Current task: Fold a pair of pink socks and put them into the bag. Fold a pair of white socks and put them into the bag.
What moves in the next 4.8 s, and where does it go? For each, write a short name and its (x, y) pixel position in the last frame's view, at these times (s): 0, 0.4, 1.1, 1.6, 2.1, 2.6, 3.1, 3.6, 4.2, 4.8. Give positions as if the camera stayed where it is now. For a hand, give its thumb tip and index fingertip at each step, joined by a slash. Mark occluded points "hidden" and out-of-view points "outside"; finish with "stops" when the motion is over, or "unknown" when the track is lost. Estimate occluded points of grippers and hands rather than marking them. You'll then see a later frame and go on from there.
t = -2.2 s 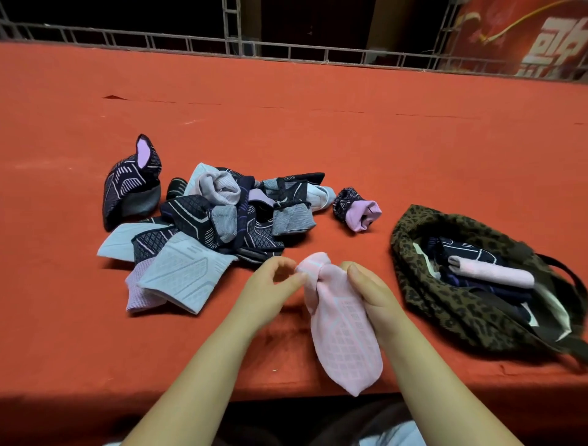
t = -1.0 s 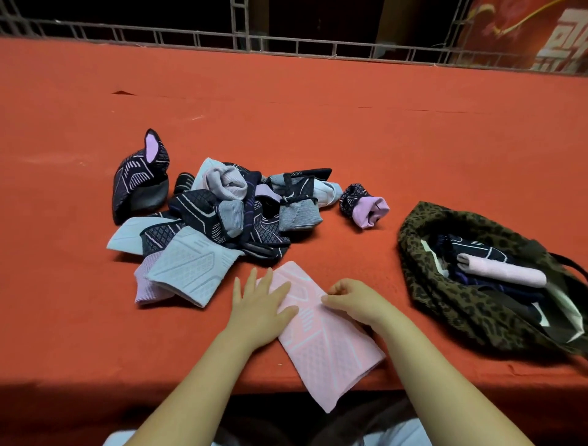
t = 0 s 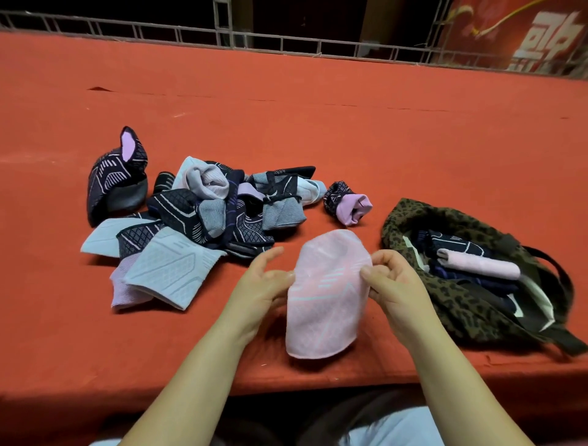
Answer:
pink sock: (326, 294) (317, 283) (316, 291) (317, 308) (325, 329) (426, 259) (466, 255) (468, 245) (474, 247) (474, 247)
white sock: (173, 267) (173, 267) (173, 267) (173, 267) (173, 267) (173, 267) (173, 267) (173, 267) (173, 267) (190, 270)
left hand: (301, 280)/(288, 250) (290, 245)/(294, 222) (291, 290)/(291, 291) (290, 281)/(288, 273) (313, 310)/(301, 301) (410, 243)/(401, 224) (451, 237)/(445, 240) (427, 223)/(420, 217) (229, 270)/(230, 273) (175, 260)/(161, 249)
right hand: (357, 270)/(363, 259) (350, 263)/(347, 245) (341, 312)/(343, 306) (340, 289)/(345, 281) (335, 315)/(354, 325) (452, 245)/(473, 237) (496, 241)/(503, 253) (496, 221)/(489, 228) (285, 272)/(288, 277) (266, 283)/(267, 288)

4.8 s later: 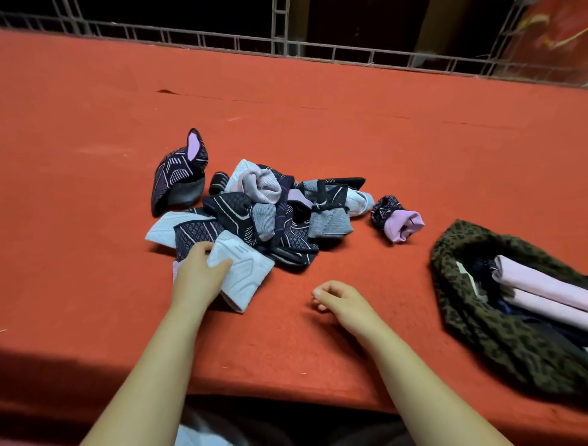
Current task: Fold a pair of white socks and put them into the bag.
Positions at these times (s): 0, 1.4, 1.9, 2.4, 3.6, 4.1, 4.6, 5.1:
white sock: (235, 269) (332, 304) (356, 252) (344, 302) (340, 331) (382, 339) (560, 349) (563, 311)
leopard-print bag: (516, 311) (516, 311) (516, 311) (516, 311) (516, 311) (516, 311) (516, 311) (538, 319)
left hand: (227, 258)/(216, 246) (329, 287)/(343, 245) (339, 267)/(347, 237) (326, 325)/(333, 289) (335, 315)/(321, 308) (387, 320)/(377, 311) (573, 337)/(552, 298) outside/(547, 384)
right hand: (311, 292)/(312, 298) (380, 277)/(368, 275) (384, 274)/(392, 261) (365, 332)/(369, 303) (371, 308)/(379, 317) (408, 326)/(420, 328) outside outside

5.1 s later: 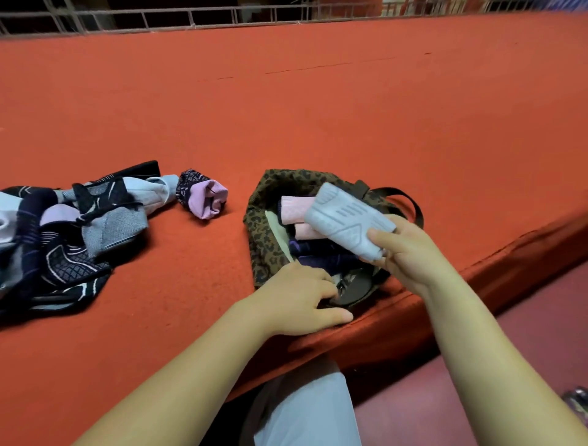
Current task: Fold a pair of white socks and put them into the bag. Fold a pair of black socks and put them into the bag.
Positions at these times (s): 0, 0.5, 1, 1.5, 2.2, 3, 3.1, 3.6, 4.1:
white sock: (350, 222) (322, 261) (327, 267) (320, 273) (343, 264) hidden hidden hidden hidden
leopard-print bag: (323, 241) (324, 240) (327, 243) (326, 244) (326, 241) (337, 234) (338, 235) (333, 239) (339, 236)
left hand: (351, 311)/(325, 303) (343, 316)/(340, 288) (337, 298)/(314, 301) (333, 304)/(321, 301) (303, 286)/(289, 288) (341, 279)/(317, 279) (338, 271)/(318, 278) (287, 233)/(294, 232) (95, 311)/(99, 316)
right hand: (362, 232)/(360, 223) (338, 254)/(347, 262) (342, 267)/(348, 273) (324, 257)/(312, 272) (328, 237)/(323, 276) (351, 248)/(363, 257) (345, 245)/(359, 256) (333, 217)/(339, 234) (132, 303)/(142, 309)

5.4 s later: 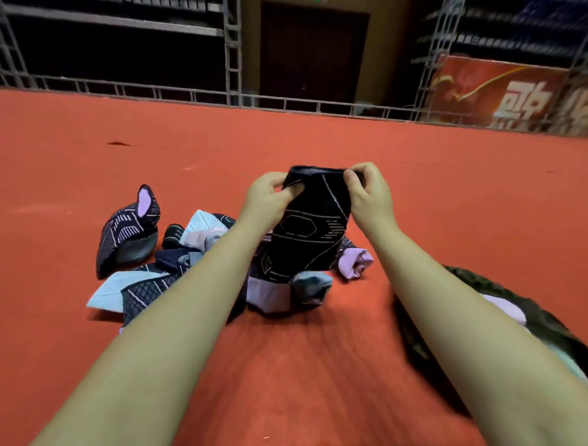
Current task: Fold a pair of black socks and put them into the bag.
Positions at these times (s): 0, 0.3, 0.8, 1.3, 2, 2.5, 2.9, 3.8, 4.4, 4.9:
black sock with white lines: (311, 221) (329, 258) (327, 388) (331, 380) (326, 380) (322, 375) (370, 343) (454, 299) (460, 297) (468, 284)
leopard-print bag: (501, 336) (501, 336) (501, 336) (501, 336) (501, 336) (501, 336) (501, 336) (501, 336) (500, 320) (513, 315)
left hand: (299, 185)/(302, 181) (313, 242)/(322, 240) (310, 369)/(313, 382) (320, 403)/(326, 373) (314, 392)/(319, 367) (315, 362)/(295, 355) (364, 333)/(353, 314) (471, 271)/(466, 269) (460, 236)/(459, 245) (499, 243)/(474, 276)
right hand: (347, 173)/(346, 178) (363, 226)/(366, 236) (348, 361)/(353, 369) (342, 343)/(349, 340) (353, 373)/(353, 381) (347, 347)/(358, 359) (384, 334)/(397, 327) (483, 288)/(486, 300) (485, 288)/(482, 293) (485, 273)/(481, 279)

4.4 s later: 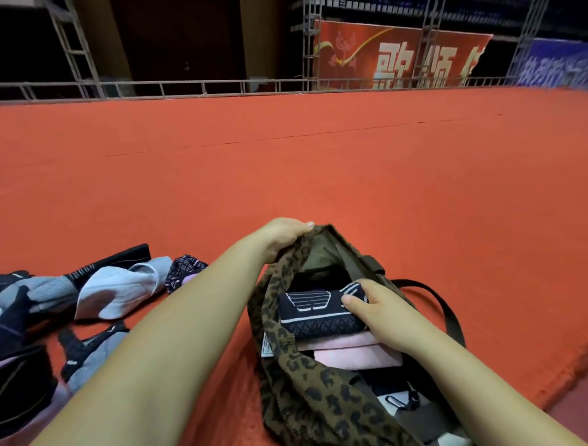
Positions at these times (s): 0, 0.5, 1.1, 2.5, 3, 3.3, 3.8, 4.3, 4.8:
black sock with white lines: (321, 312) (324, 294) (316, 277) hidden (315, 274) stops
black sock with purple lining: (26, 395) (26, 395) (26, 395) (26, 395) (26, 395) (20, 401) outside outside outside
leopard-print bag: (354, 349) (357, 352) (347, 335) (374, 321) (372, 296) stops
left hand: (314, 227)/(315, 239) (340, 237)/(332, 278) (319, 215)/(311, 239) (144, 298)/(202, 335) outside outside outside outside outside
right hand: (343, 294)/(343, 300) (340, 274)/(336, 283) (327, 262)/(338, 276) (235, 297)/(247, 318) (15, 403)/(31, 376) outside (57, 388)/(41, 408) (134, 374)/(138, 389) (150, 392)/(168, 398)

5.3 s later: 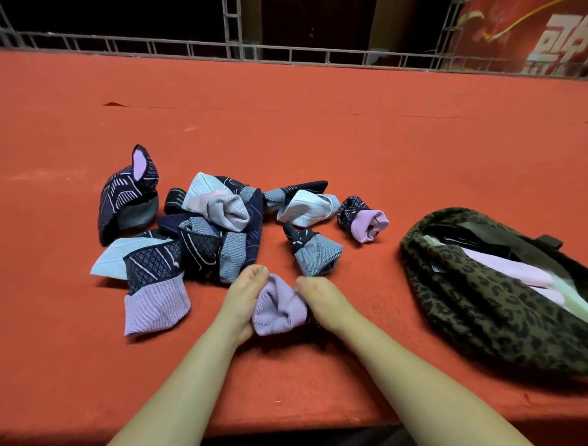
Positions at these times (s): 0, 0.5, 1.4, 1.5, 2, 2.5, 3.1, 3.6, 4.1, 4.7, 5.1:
black sock with purple lining: (283, 306) (308, 260) (297, 274) (299, 276) (305, 284) (299, 280) (305, 266) (301, 279) (309, 272) (297, 262) (281, 282)
left hand: (266, 268)/(266, 277) (302, 257)/(309, 250) (269, 235)/(270, 241) (281, 251)/(277, 248) (274, 238)/(288, 261) (268, 236)/(254, 242) (267, 235)/(272, 233) (229, 225)/(247, 222) (289, 248)/(298, 253) (284, 247)/(272, 209) (266, 302)/(261, 285)
right hand: (292, 279)/(304, 298) (323, 226)/(300, 242) (308, 261)/(301, 267) (312, 262)/(306, 268) (316, 280)/(308, 280) (313, 267)/(299, 277) (314, 237)/(291, 258) (311, 251)/(296, 248) (322, 232)/(313, 223) (303, 243)/(315, 206) (297, 302)/(290, 289)

